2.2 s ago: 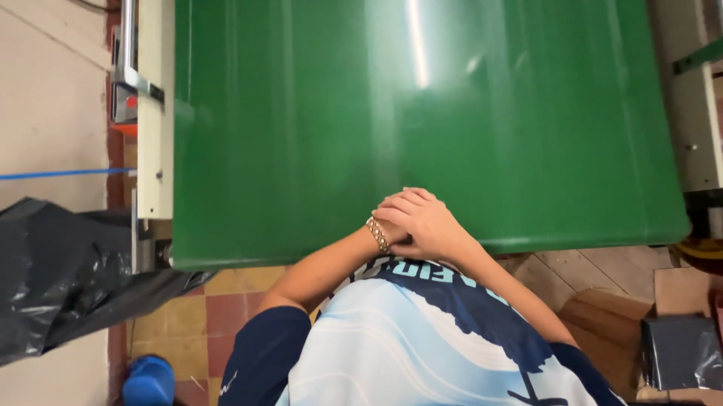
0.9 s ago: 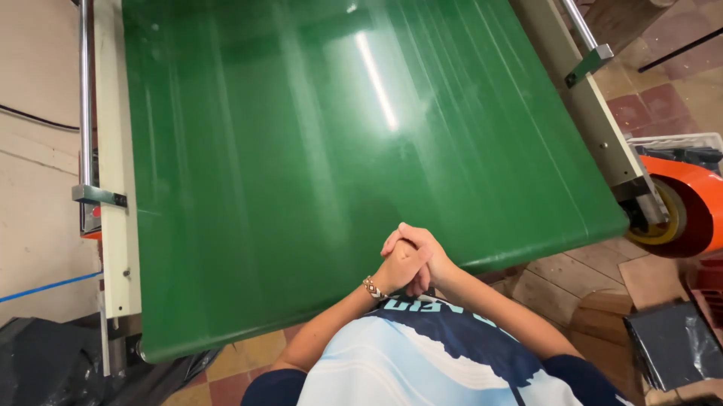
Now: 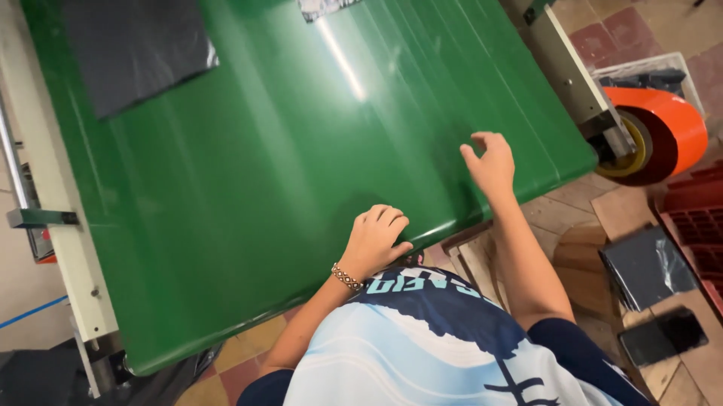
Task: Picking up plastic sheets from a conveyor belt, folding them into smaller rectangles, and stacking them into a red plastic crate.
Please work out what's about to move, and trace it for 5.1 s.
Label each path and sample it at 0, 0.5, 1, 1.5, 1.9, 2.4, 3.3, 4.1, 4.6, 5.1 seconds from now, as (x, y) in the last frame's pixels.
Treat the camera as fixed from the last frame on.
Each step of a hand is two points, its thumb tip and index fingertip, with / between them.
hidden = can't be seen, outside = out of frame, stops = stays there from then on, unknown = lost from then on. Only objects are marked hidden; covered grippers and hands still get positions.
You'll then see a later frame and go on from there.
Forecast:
dark gray plastic sheet: (328, 7) (328, 7) (420, 123) (425, 119) (417, 119) (404, 132) (405, 149) (405, 153) (417, 160) (436, 157)
left hand: (408, 246)/(406, 223) (420, 245)/(419, 204) (445, 239)/(430, 209) (415, 212)/(418, 210) (389, 191)/(386, 191) (342, 95)/(332, 106) (314, 138)/(358, 132) (401, 183)/(377, 145) (409, 216)/(395, 215) (412, 147)/(396, 154)
right hand: (463, 148)/(473, 138) (485, 128)/(514, 117) (501, 176)/(521, 176) (520, 143)/(527, 116) (513, 177)/(510, 147) (441, 78)/(459, 76) (462, 133)/(459, 130) (424, 157)/(433, 118) (400, 217)/(392, 199) (456, 172)/(453, 169)

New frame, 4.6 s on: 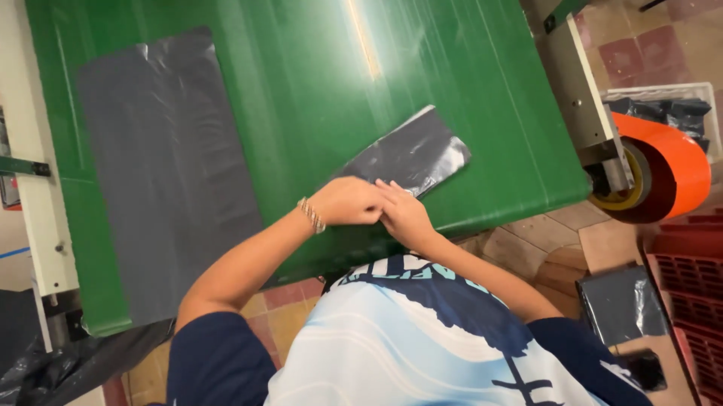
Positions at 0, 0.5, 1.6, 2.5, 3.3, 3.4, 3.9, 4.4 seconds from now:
dark gray plastic sheet: (401, 158) (424, 157) (404, 155) stops
dark gray plastic sheet: (167, 171) (167, 171) (169, 172) (192, 109) (170, 104) (173, 103) (174, 104) (168, 118)
left hand: (383, 215)/(370, 212) (400, 143)/(383, 148) (140, 274)/(139, 270) (75, 72)/(76, 88) (110, 169)/(109, 164) (117, 165)/(114, 163) (107, 164)/(103, 162) (109, 175)/(98, 170)
right hand: (377, 214)/(370, 195) (442, 175)/(440, 173) (250, 277)/(235, 260) (199, 57)/(214, 39) (224, 143)/(242, 139) (225, 141)/(244, 140) (234, 137)/(243, 141) (236, 142)/(245, 137)

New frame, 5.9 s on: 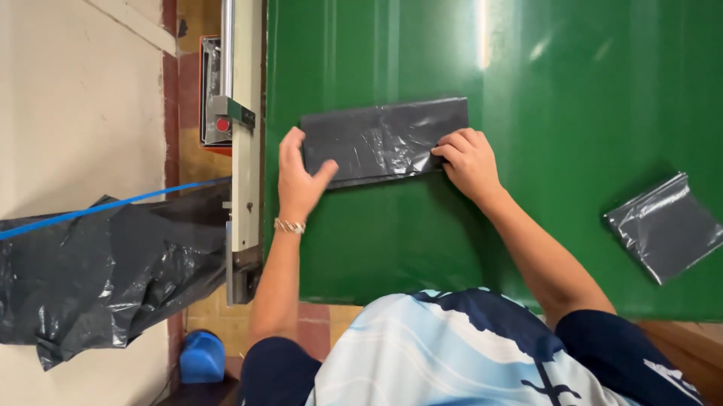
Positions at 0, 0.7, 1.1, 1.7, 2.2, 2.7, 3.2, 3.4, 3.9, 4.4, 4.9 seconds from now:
dark gray plastic sheet: (384, 142) (410, 153) (416, 148) (491, 176) (667, 249) (643, 284) outside outside outside outside outside
left hand: (335, 164)/(304, 136) (387, 217)/(374, 216) (386, 126)/(382, 141) (488, 194)/(473, 191) (657, 227)/(636, 221) (649, 273)/(642, 263) outside outside outside (653, 366)/(649, 362) (462, 320)/(455, 319)
right hand: (447, 156)/(436, 152) (384, 222)/(375, 205) (435, 173)/(429, 171) (499, 197)/(519, 180) (703, 279)/outside (683, 322)/outside outside outside outside outside (597, 287)/(601, 281)

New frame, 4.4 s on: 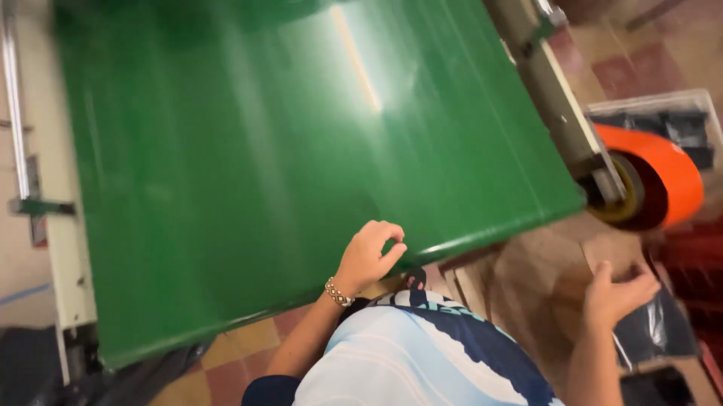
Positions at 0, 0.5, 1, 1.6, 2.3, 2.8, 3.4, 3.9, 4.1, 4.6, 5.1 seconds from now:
dark gray plastic sheet: hidden hidden hidden hidden (319, 0) (319, 0) (379, 129) (379, 140) (370, 125) (380, 120) (376, 122)
left hand: (401, 245)/(400, 244) (263, 273)/(257, 275) (205, 283)/(202, 289) (238, 268)/(236, 271) (310, 256)/(304, 255) (372, 253)/(368, 212) (404, 258)/(394, 229) (342, 242)/(348, 240) (322, 172)/(317, 174) (315, 82)/(305, 93) (323, 84)/(307, 72)
right hand: (609, 265)/(633, 265) (364, 204)/(363, 198) (289, 226)/(292, 218) (343, 204)/(348, 197) (416, 187)/(427, 174) (453, 156)/(481, 142) (460, 184)/(471, 180) (496, 197)/(486, 198) (491, 152)/(457, 147) (404, 73)/(422, 71) (402, 70)/(416, 69)

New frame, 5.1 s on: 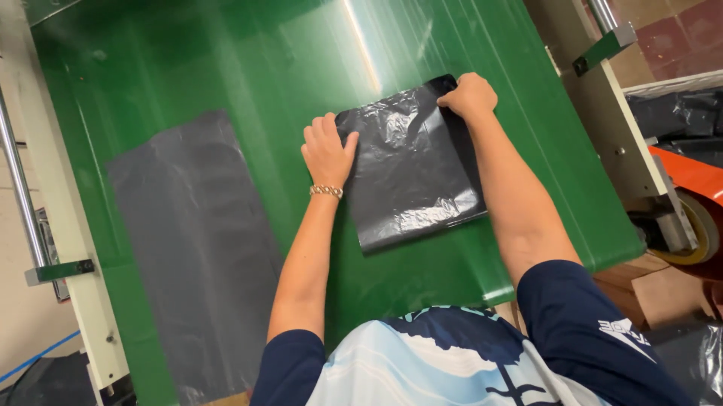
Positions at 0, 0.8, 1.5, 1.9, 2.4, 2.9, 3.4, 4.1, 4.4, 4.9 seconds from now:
dark gray plastic sheet: (412, 164) (421, 198) (437, 207) (459, 212) (465, 210) (457, 211) stops
dark gray plastic sheet: (198, 257) (198, 257) (198, 257) (198, 257) (198, 257) (198, 257) (198, 257) (220, 284) (226, 296) (216, 303)
left hand: (355, 134)/(336, 122) (340, 199)/(338, 193) (396, 262)/(394, 260) (407, 173)/(417, 201) (436, 197)/(411, 183) (310, 380)/(259, 348) (272, 273)/(233, 247) (295, 341)/(280, 306) (264, 387)/(241, 358) (235, 362)/(228, 353)
right hand: (440, 102)/(457, 100) (492, 203)/(483, 199) (423, 267)/(408, 237) (469, 247)/(465, 253) (497, 247)/(497, 236) (332, 370)/(288, 360) (311, 374)/(280, 351) (312, 358)/(302, 344) (294, 337)/(284, 337) (272, 377)/(252, 344)

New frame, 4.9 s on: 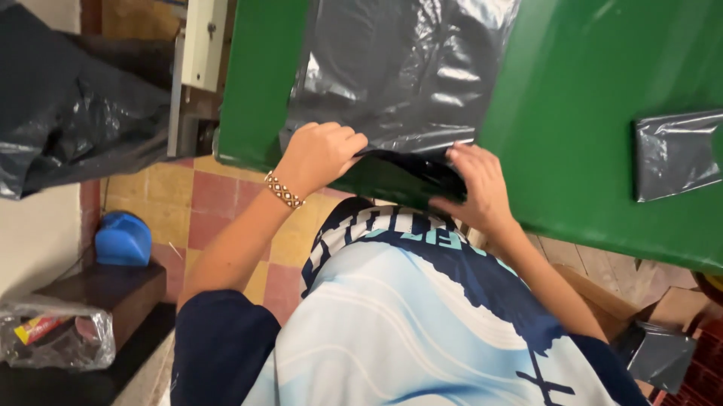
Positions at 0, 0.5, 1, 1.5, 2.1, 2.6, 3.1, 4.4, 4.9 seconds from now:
dark gray plastic sheet: (401, 79) outside outside outside outside outside (442, 15) (628, 122) (633, 148)
left hand: (357, 158)/(357, 145) outside outside outside outside (353, 7)/outside (412, 98)/(401, 92) (676, 97)/(675, 77) (675, 136)/(668, 109)
right hand: (427, 196)/(452, 150) (519, 12)/(532, 21) outside outside (489, 7)/outside (487, 31)/(489, 30) (389, 86)/(387, 64) (634, 162)/(683, 158) (653, 184)/(703, 182)

